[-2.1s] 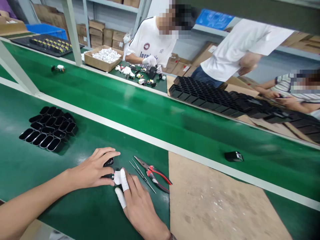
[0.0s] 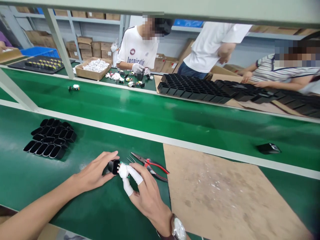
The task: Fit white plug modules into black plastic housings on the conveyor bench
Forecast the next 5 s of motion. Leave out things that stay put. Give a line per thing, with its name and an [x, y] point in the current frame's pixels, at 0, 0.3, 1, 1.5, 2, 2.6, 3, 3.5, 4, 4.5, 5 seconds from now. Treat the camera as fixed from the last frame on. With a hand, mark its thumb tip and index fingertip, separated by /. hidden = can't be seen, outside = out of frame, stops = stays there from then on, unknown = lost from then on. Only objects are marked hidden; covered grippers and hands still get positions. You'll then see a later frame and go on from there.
black plastic housing: [114, 167] [113, 168] [113, 168] [113, 170] [112, 171] [110, 173] [111, 169] [109, 170] [109, 171] stops
white plug module: [122, 171] [121, 171] [121, 171] [121, 171] [120, 172] [116, 172] [114, 168] [115, 169] [115, 172] stops
metal tweezers: [131, 159] [131, 159] [131, 159] [131, 159] [131, 159] [131, 159] [132, 165] [121, 169] [118, 165] [113, 167] [108, 169]
left hand: [112, 171]/[118, 152] [113, 172]/[118, 151] [113, 173]/[118, 151] [114, 174]/[120, 153] [115, 176]/[120, 155] [113, 178]/[119, 154] [112, 177]/[119, 153] [115, 181]/[118, 155] [116, 185]/[119, 157] [113, 178]/[120, 157] [112, 178]/[121, 158]
right hand: [129, 177]/[128, 166] [128, 177]/[123, 166] [129, 177]/[125, 164] [128, 177]/[124, 169] [129, 181]/[124, 174] [119, 180]/[117, 170] [136, 170]/[135, 162] [134, 177]/[129, 179] [133, 177]/[129, 182] [135, 178]/[131, 185] [132, 179]/[129, 185]

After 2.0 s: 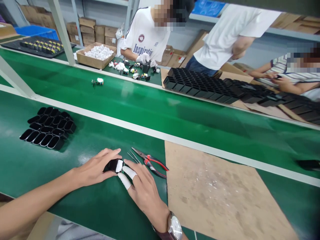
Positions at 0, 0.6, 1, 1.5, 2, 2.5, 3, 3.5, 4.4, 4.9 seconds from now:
black plastic housing: [112, 165] [110, 168] [111, 168] [110, 164] [109, 165] [107, 166] [106, 167] [107, 166] [107, 150] [127, 152]
white plug module: [119, 166] [117, 167] [115, 164] [115, 164] [115, 166] [113, 166] [111, 166] [111, 166] hidden hidden
metal tweezers: [133, 156] [133, 156] [134, 159] [124, 165] [123, 163] [119, 164] [115, 166] [122, 161] [124, 166] [139, 176]
left hand: [114, 170]/[121, 149] [112, 172]/[119, 149] [111, 171]/[120, 148] [114, 175]/[118, 149] [115, 179]/[120, 151] [112, 172]/[121, 151] [111, 172]/[121, 153] [112, 172]/[118, 162] [105, 147]/[104, 148] [106, 138]/[102, 135]
right hand: [128, 176]/[124, 168] [119, 174]/[117, 164] [136, 165]/[135, 157] [134, 173]/[129, 174] [133, 172]/[129, 176] [135, 173]/[130, 179] [132, 175]/[128, 180] [139, 168]/[134, 167] [129, 168]/[126, 159] [133, 170]/[128, 167]

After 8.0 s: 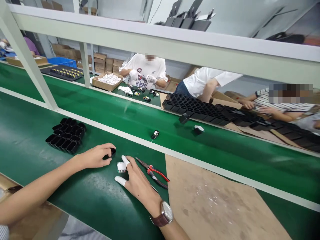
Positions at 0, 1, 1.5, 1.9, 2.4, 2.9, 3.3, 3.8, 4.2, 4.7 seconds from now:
metal tweezers: [146, 169] [146, 169] [146, 169] [146, 169] [146, 169] [146, 169] [146, 169] [135, 167] [128, 164] [126, 164]
black plastic housing: [110, 153] [109, 162] [113, 163] [114, 165] [115, 165] [114, 169] [113, 171] [114, 167] [114, 170] [114, 170]
left hand: [110, 159]/[109, 160] [113, 170]/[118, 155] [112, 171]/[119, 152] [114, 171]/[121, 154] [115, 171]/[122, 155] [116, 176]/[123, 159] [114, 178]/[123, 162] [115, 173]/[119, 160] [117, 175]/[123, 160] [118, 176]/[124, 159]
right hand: [120, 177]/[121, 158] [125, 178]/[123, 160] [128, 175]/[126, 163] [128, 176]/[124, 164] [128, 176]/[123, 166] [126, 177]/[123, 168] [121, 179]/[118, 172] [142, 175]/[138, 172] [138, 177]/[132, 178] [136, 177]/[131, 182]

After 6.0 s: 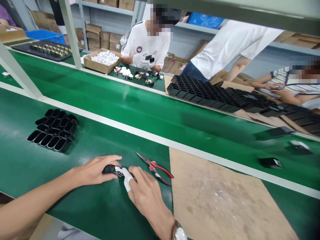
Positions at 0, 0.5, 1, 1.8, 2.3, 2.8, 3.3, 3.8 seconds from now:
metal tweezers: [122, 169] [123, 170] [130, 164] [129, 160] stops
black plastic housing: [111, 170] [112, 170] [112, 170] [110, 170] [110, 171] [115, 171] [120, 172] [119, 174]
left hand: [115, 176]/[122, 158] [115, 176]/[122, 158] [115, 176]/[123, 158] [115, 176]/[122, 159] [114, 175]/[120, 165] [114, 176]/[117, 179] [117, 181]/[119, 167] [118, 174]/[116, 168]
right hand: [134, 178]/[130, 186] [136, 180]/[131, 186] [141, 174]/[135, 176] [124, 178]/[119, 170] [124, 180]/[119, 168] [127, 182]/[120, 176] [118, 184]/[120, 169] [118, 185]/[118, 171]

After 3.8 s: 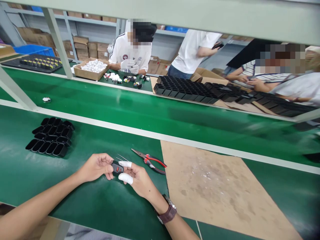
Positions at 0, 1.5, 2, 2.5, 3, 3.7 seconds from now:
white plug module: hidden [106, 146] [114, 135] [122, 124] [129, 113] [129, 113]
black plastic housing: [117, 169] [105, 150] [119, 131] [131, 115] stops
white plug module: [46, 100] [46, 100] [46, 100] [46, 100] [46, 100] [98, 109]
left hand: [115, 168]/[113, 165] [107, 151]/[107, 151] unknown
right hand: [116, 178]/[116, 168] [111, 182]/[111, 181] unknown

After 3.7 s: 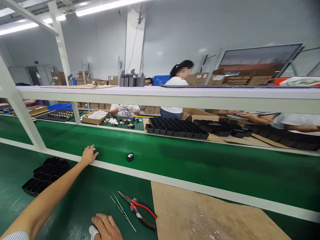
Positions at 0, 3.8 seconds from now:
white plug module: [94, 149] [115, 207]
left hand: [98, 151]/[96, 146] outside/[65, 218]
right hand: [94, 226]/[91, 220] outside

